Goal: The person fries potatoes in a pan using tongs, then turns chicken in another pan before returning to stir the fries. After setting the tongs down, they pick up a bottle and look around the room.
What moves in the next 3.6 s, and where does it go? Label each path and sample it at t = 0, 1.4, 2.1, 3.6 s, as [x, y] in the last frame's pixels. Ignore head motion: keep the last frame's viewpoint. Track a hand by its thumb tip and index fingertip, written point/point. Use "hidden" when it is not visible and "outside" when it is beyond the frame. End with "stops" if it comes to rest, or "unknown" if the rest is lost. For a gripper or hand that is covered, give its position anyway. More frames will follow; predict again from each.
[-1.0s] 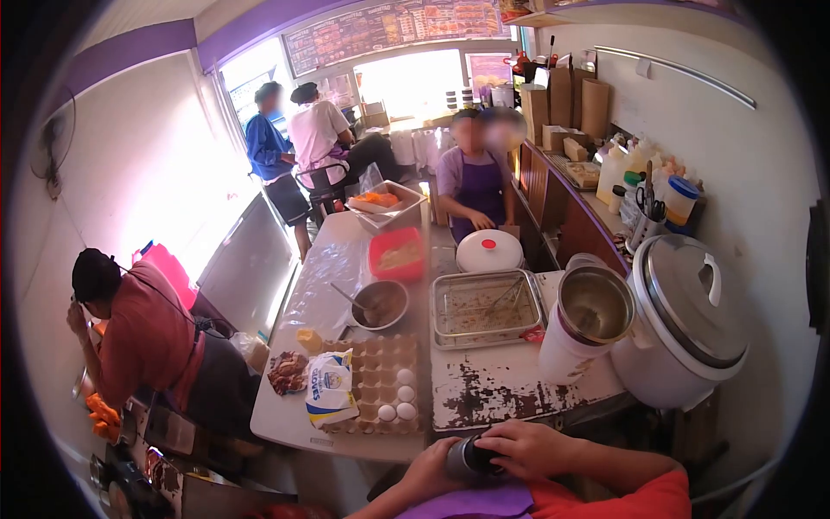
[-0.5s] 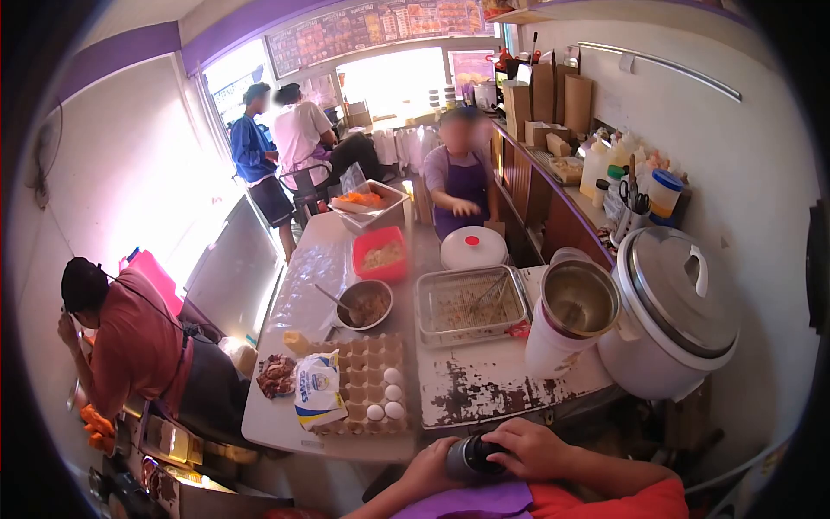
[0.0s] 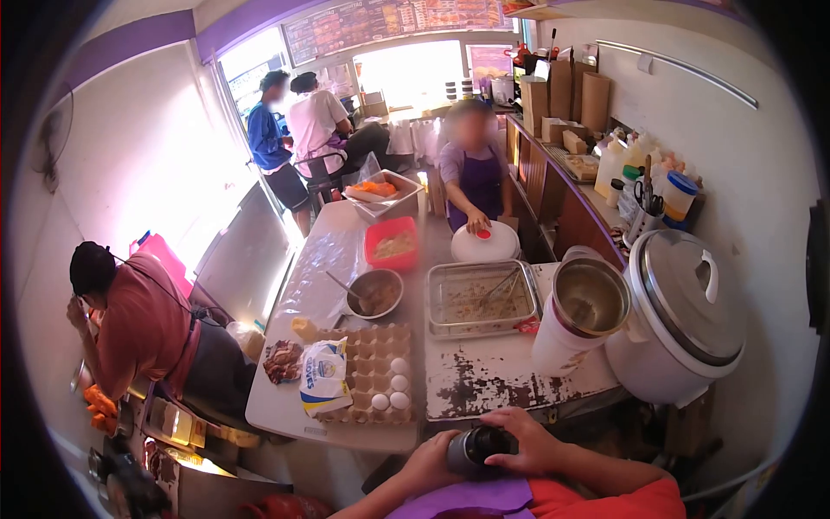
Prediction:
left hand: [469, 475]/[461, 432] [433, 481]/[419, 463] [452, 471]/[446, 461] [446, 487]/[452, 488]
right hand: [489, 460]/[485, 418] [493, 409]/[501, 399] [491, 446]/[489, 442] [516, 398]/[512, 384]

